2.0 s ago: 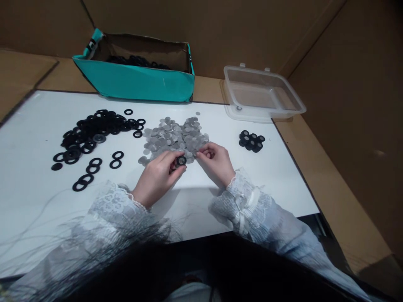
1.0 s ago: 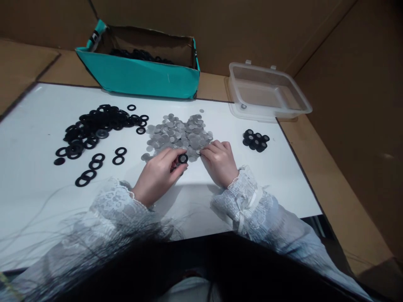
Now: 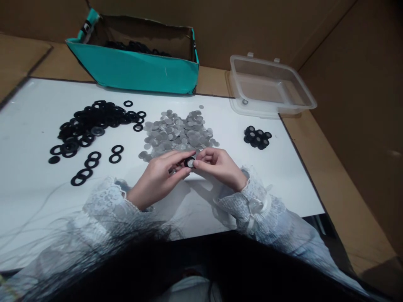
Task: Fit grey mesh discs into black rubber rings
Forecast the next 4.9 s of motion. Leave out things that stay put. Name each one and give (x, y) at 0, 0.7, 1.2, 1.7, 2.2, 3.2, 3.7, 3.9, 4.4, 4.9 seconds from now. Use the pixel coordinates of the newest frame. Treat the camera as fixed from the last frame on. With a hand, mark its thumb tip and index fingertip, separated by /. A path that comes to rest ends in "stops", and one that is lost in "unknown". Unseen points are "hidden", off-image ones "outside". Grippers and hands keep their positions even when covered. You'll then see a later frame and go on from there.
black rubber ring: (190, 162) (191, 165) (188, 168) (188, 163) (188, 163) (193, 164) (195, 167) (197, 169) stops
left hand: (191, 167)/(196, 153) (195, 167)/(190, 167) (193, 169)/(187, 174) (192, 165)/(185, 168) (190, 166)/(183, 173) (194, 166)/(185, 172) (196, 169)/(183, 174) (196, 169)/(184, 173) (197, 167)/(191, 172) (197, 167)/(187, 173)
right hand: (190, 164)/(197, 164) (191, 168)/(197, 169) (183, 172)/(193, 171) (185, 166)/(191, 168) (186, 167)/(191, 167) (191, 162)/(196, 167) (196, 164)/(199, 169) (197, 164)/(201, 172) (198, 163)/(200, 171) (200, 162)/(201, 170)

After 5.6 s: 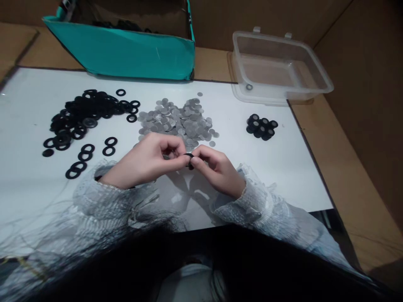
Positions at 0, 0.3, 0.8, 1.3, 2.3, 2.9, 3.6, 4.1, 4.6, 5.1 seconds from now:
black rubber ring: (190, 159) (193, 156) (193, 159) (193, 158) (193, 162) (192, 156) (193, 152) (194, 151) (194, 153) (196, 159)
grey mesh disc: (190, 161) (192, 157) (193, 160) (192, 158) (193, 163) (192, 157) (193, 153) (194, 153) (194, 154) (196, 159)
left hand: (191, 159)/(181, 166) (190, 154)/(181, 161) (193, 158)/(187, 163) (191, 155)/(183, 162) (192, 160)/(184, 166) (193, 158)/(187, 164) (195, 154)/(190, 157) (196, 153)/(190, 157) (196, 155)/(192, 157) (199, 161)/(194, 168)
right hand: (190, 159)/(193, 167) (195, 154)/(197, 162) (195, 155)/(196, 164) (195, 158)/(196, 165) (195, 157)/(197, 167) (195, 158)/(197, 164) (191, 159)/(200, 150) (192, 160)/(200, 151) (198, 156)/(195, 150) (192, 166)/(191, 155)

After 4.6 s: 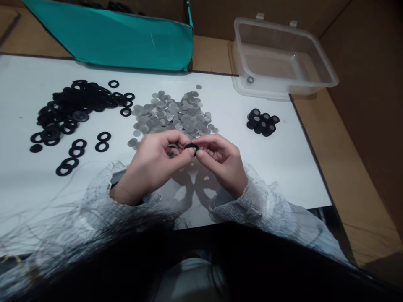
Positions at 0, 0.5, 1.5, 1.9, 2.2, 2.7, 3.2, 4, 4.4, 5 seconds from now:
black rubber ring: (192, 149) (194, 156) (197, 164) (197, 164) (200, 167) (202, 167) (263, 139) (259, 139) stops
grey mesh disc: (192, 151) (194, 156) (196, 163) (197, 164) (199, 167) (201, 166) (263, 139) (259, 139) stops
left hand: (195, 151)/(190, 154) (197, 158)/(192, 165) (202, 166)/(191, 175) (203, 165)/(193, 174) (205, 171)/(192, 179) (206, 170)/(199, 177) (202, 147)/(198, 154) (140, 113)/(140, 119) (69, 122)/(67, 122) (82, 120)/(80, 116)
right hand: (196, 152)/(193, 146) (189, 163)/(189, 151) (195, 175)/(195, 162) (195, 174)/(196, 161) (198, 181)/(195, 163) (196, 178)/(191, 165) (263, 143)/(265, 143) (240, 152)/(238, 155) (198, 143)/(196, 143) (202, 143)/(201, 144)

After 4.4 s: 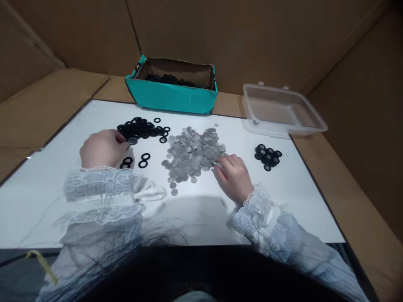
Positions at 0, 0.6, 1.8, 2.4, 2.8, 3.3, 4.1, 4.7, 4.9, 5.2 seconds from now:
black rubber ring: (132, 141) (134, 141) (207, 171) (215, 166) (217, 164) (215, 165) (215, 165) (209, 169) (207, 171) (206, 171)
grey mesh disc: hidden hidden hidden hidden hidden hidden (168, 166) (199, 168) (203, 170) (205, 174)
left hand: (129, 144)/(125, 143) (137, 143)/(134, 140) (207, 176)/(204, 177) (99, 164)/(93, 164) (119, 148)/(114, 150) (161, 165)/(163, 165) (166, 167)/(165, 166) (201, 167)/(198, 164) (203, 170)/(201, 169) (206, 173)/(201, 172)
right hand: (217, 166)/(215, 166) (220, 167)/(219, 167) (209, 174)/(212, 172) (218, 170)/(220, 168) (220, 167)/(222, 164) (217, 167)/(217, 164) (216, 168)/(216, 164) (208, 170)/(211, 170) (207, 172)/(208, 170) (207, 174)/(206, 171)

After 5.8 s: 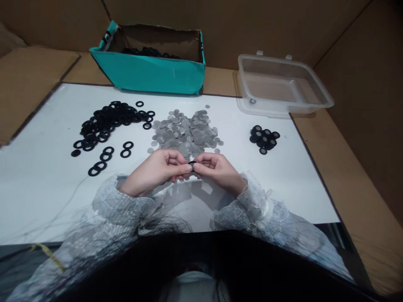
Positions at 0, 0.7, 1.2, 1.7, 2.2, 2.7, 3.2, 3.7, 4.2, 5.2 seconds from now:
left hand: (195, 169)/(187, 170) (196, 166)/(193, 166) (191, 162)/(191, 164) (195, 165)/(191, 168) (192, 164)/(190, 168) (191, 164)/(189, 169) (194, 167)/(192, 171) (195, 164)/(191, 165) (195, 166)/(195, 166) (197, 166)/(195, 162)
right hand: (189, 168)/(194, 166) (186, 173)/(195, 169) (188, 169)/(196, 166) (192, 167)/(197, 166) (192, 167)/(201, 169) (191, 164)/(198, 166) (194, 173)/(200, 173) (189, 169)/(201, 169) (191, 173)/(201, 173) (192, 170)/(197, 168)

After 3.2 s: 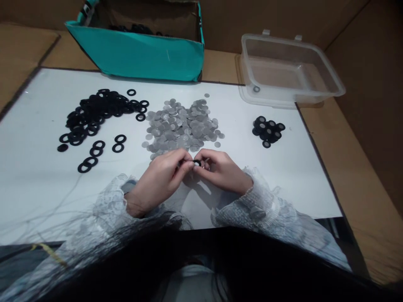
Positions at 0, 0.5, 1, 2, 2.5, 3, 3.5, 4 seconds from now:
left hand: (193, 162)/(190, 167) (193, 159)/(189, 160) (193, 161)/(193, 162) (195, 161)/(193, 156) (192, 160)/(190, 158) (194, 160)/(193, 157) (192, 158)/(191, 159) (193, 161)/(191, 160)
right hand: (192, 169)/(199, 169) (187, 165)/(199, 164) (189, 169)/(200, 169) (191, 166)/(196, 163) stops

